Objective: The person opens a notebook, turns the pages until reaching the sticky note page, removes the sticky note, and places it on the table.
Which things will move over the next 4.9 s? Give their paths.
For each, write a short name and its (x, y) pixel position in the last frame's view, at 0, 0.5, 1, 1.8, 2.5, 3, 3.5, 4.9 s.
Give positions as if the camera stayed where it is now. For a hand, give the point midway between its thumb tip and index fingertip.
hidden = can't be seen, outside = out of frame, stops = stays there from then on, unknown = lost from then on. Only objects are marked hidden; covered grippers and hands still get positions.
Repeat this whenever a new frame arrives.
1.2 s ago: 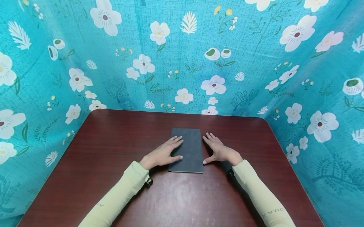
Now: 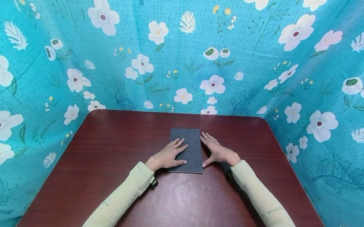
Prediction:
dark gray notebook with white pages: (186, 150) (186, 150) (187, 149) (187, 149) (186, 148) (186, 147) (187, 147) (178, 149)

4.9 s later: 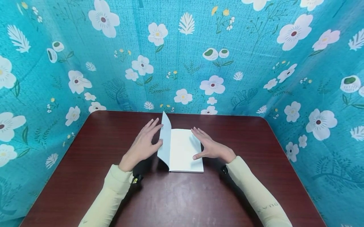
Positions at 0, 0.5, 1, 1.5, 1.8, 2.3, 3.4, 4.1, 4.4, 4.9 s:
dark gray notebook with white pages: (179, 149) (173, 148) stops
left hand: (165, 132) (154, 141) (158, 147) (163, 152) (163, 152) (163, 152) (182, 159) stops
right hand: (195, 144) (200, 148) (203, 150) stops

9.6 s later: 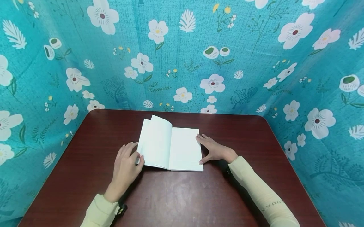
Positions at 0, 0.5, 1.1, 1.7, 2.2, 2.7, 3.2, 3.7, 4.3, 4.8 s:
left hand: (142, 158) (140, 163) (140, 166) (151, 157) (164, 155) (171, 154) (176, 157) stops

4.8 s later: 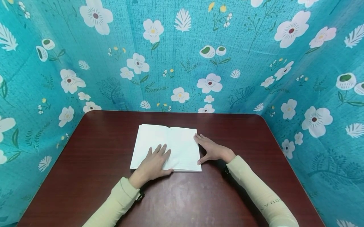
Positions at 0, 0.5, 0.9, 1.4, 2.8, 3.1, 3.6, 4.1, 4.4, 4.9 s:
left hand: (175, 160) (180, 163) (188, 164) (190, 162) (170, 154) (159, 158) (153, 159) (148, 160) (144, 161) (138, 163)

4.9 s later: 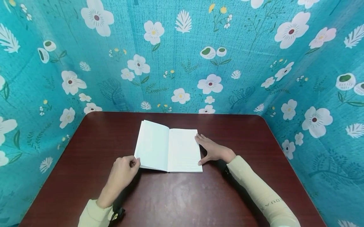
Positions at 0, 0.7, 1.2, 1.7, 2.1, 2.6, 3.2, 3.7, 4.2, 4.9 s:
left hand: (139, 164) (137, 167) (137, 168) (137, 169) (147, 155) (163, 157) (174, 159) (174, 160) (180, 162) (179, 162)

